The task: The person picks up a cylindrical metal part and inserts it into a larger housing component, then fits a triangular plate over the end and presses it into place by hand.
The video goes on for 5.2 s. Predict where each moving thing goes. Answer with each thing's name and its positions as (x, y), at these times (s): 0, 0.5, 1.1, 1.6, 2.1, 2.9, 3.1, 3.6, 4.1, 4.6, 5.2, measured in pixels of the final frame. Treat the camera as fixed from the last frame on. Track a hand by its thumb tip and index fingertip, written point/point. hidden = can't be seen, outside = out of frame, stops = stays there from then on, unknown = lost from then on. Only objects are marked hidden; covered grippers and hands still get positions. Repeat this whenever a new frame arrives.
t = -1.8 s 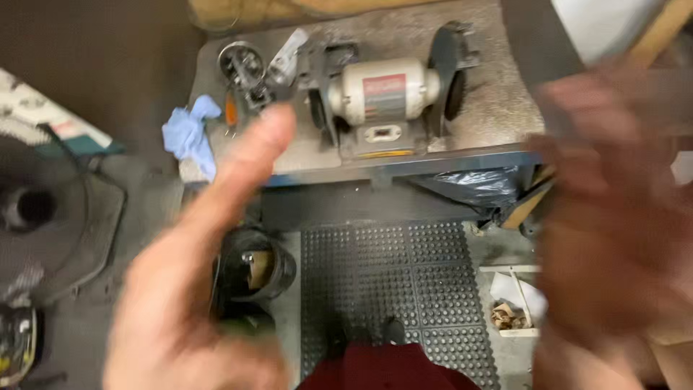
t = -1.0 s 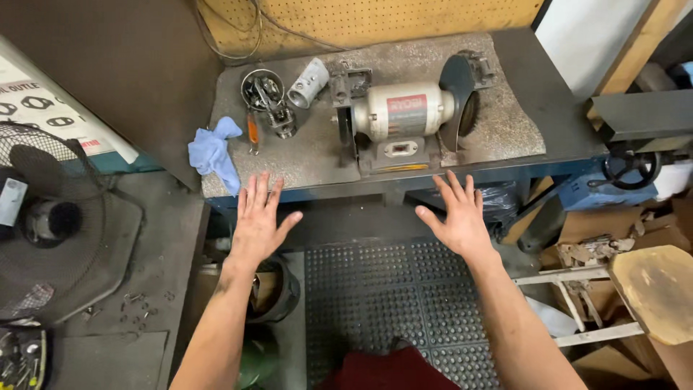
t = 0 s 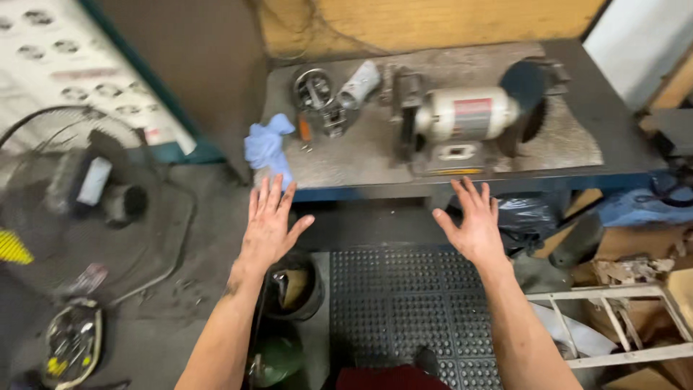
orange-handled metal basket of small parts: (313, 89) (313, 89) (313, 89) (313, 89) (313, 89) (313, 89) (313, 89) (313, 89) (313, 89) (313, 89) (279, 62)
left hand: (314, 219)/(294, 184) (333, 215)/(313, 177) (364, 204)/(345, 168) (475, 193)/(457, 152) (461, 188)/(442, 148) (453, 193)/(437, 150) (515, 227)/(495, 181) (457, 252)/(446, 232) (382, 278)/(374, 268) (295, 171)/(293, 167) (272, 125)/(269, 135)
right hand: (433, 213)/(451, 183) (443, 217)/(461, 189) (516, 220)/(541, 186) (578, 204)/(602, 166) (579, 201)/(598, 164) (665, 203)/(639, 155) (522, 208)/(524, 176) (562, 226)/(547, 203) (478, 248)/(470, 238) (359, 189)/(352, 188) (322, 151)/(318, 152)

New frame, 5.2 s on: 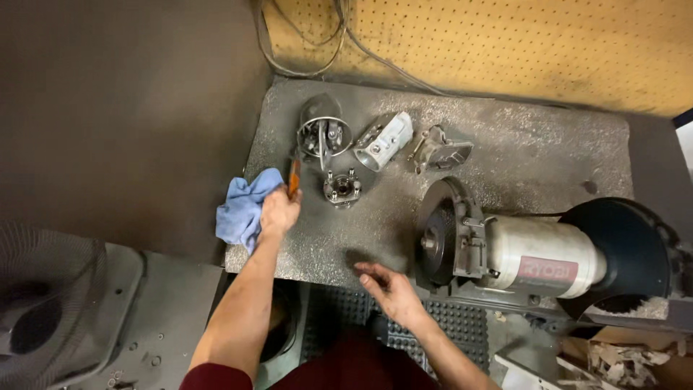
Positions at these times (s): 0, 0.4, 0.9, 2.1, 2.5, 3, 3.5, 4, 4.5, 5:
cylindrical steel part with four studs: (342, 190) (342, 190) (346, 185) (342, 222) (354, 228) (368, 243) (370, 262) (376, 277) (381, 307) (390, 321)
orange-handled metal basket of small parts: (324, 132) (324, 118) stops
left hand: (298, 193)/(291, 201) (297, 170)/(290, 175) (355, 202)/(331, 160) (309, 203)/(324, 208) (330, 250)/(325, 206) (347, 252)/(349, 205) (359, 272)/(376, 262) (386, 303)/(372, 269) (401, 321)/(388, 304) (422, 364)/(388, 313)
right hand: (362, 281)/(355, 269) (365, 273)/(361, 261) (367, 273)/(361, 263) (329, 255)/(355, 220) (346, 260)/(367, 223) (392, 247)/(357, 243) (400, 266)/(346, 279) (402, 294)/(380, 325) (480, 314)/(480, 313) (498, 297)/(509, 304)

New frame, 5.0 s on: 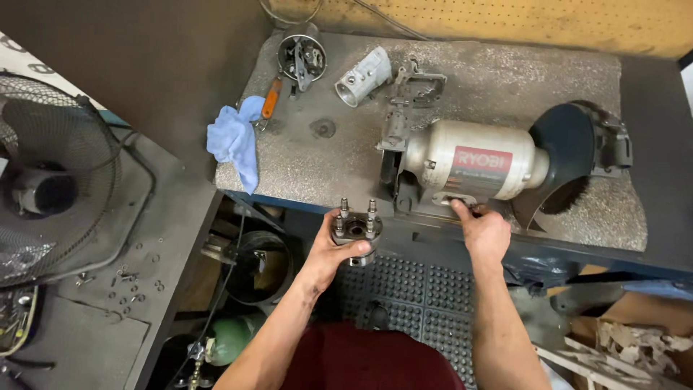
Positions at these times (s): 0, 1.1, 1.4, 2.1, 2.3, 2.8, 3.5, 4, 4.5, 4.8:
cylindrical steel part with four studs: (356, 233) (372, 219) (368, 209) (345, 205) (338, 203) (342, 210) (366, 207) (374, 205) (369, 205) (367, 204)
left hand: (368, 247)/(346, 213) (368, 208)/(358, 208) (359, 195)/(358, 197) (327, 177)/(361, 208) (322, 177)/(355, 211) (331, 191)/(337, 192) (344, 198)/(354, 195) (357, 197)/(371, 194) (354, 196)/(368, 192) (354, 191)/(368, 187)
right hand: (454, 205)/(468, 216) (349, 240)/(379, 237) (347, 228)/(379, 226) (328, 231)/(364, 200) (322, 225)/(356, 195) (321, 227)/(364, 204) (346, 219)/(381, 202) (363, 216)/(385, 210) (369, 200)/(378, 210) (377, 200)/(368, 210)

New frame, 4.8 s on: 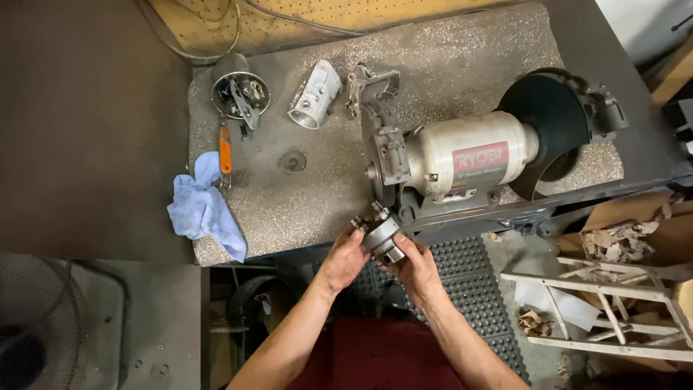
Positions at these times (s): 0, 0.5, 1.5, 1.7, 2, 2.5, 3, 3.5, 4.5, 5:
left hand: (364, 228)/(373, 215) (369, 226)/(374, 220) (373, 223)/(370, 229) (376, 230)/(370, 228) (379, 235)/(370, 225) (379, 231)/(371, 218) (388, 231)/(380, 225) (389, 229)/(381, 221) (375, 225)/(377, 221) (378, 224)/(377, 224)
right hand: (395, 232)/(385, 242) (402, 230)/(385, 243) (386, 243)/(399, 240) (388, 237)/(391, 242) (394, 233)/(387, 243) (402, 225)/(382, 239) (404, 228)/(389, 242) (389, 234)/(391, 245) (403, 225)/(381, 248) (386, 242)/(401, 235)

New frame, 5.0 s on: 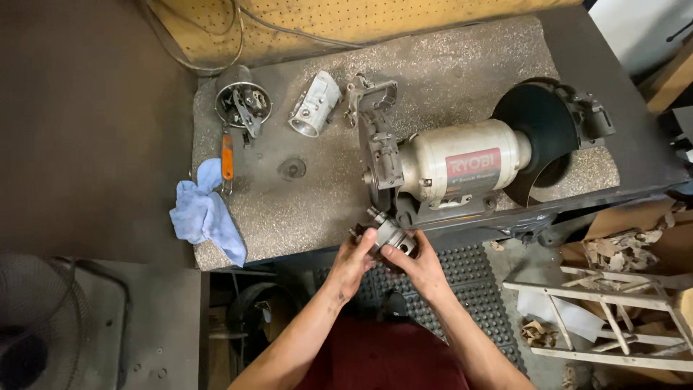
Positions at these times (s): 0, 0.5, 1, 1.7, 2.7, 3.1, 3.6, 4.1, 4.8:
left hand: (375, 228)/(374, 229) (374, 232)/(378, 223) (374, 233)/(383, 222) (374, 235)/(384, 229) (387, 220)/(369, 226) (388, 224)/(376, 223) (384, 231)/(377, 224) (380, 229)/(376, 229) (380, 222)/(366, 227)
right hand: (382, 247)/(398, 239) (393, 238)/(398, 242) (397, 235)/(397, 241) (401, 236)/(392, 254) (388, 236)/(385, 246) (371, 256)/(385, 243) (387, 241)/(388, 243) (389, 239)/(392, 242) (385, 233)/(384, 245)

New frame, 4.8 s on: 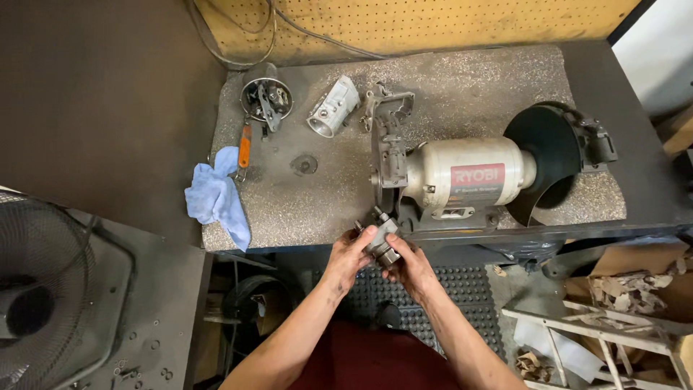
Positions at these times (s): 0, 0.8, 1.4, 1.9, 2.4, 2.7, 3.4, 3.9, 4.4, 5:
cylindrical steel part with four studs: (380, 241) (392, 240) (389, 239) (453, 268) (563, 253) (589, 241) (579, 237) (583, 240) (594, 234) (588, 237)
left hand: (381, 221)/(368, 227) (373, 233)/(373, 238) (368, 240)/(370, 233) (423, 267)/(429, 238) (536, 261)/(529, 240) (556, 256)/(549, 243) (553, 248)/(543, 248) (561, 249)/(551, 247) (572, 249)/(568, 243) (567, 248)/(552, 233)
right hand: (385, 232)/(383, 246) (378, 245)/(402, 241) (376, 254)/(399, 243) (437, 289)/(469, 254) (561, 276)/(569, 236) (595, 257)/(589, 228) (597, 229)/(579, 233) (598, 222)/(582, 241) (613, 219)/(587, 230) (606, 235)/(582, 225)

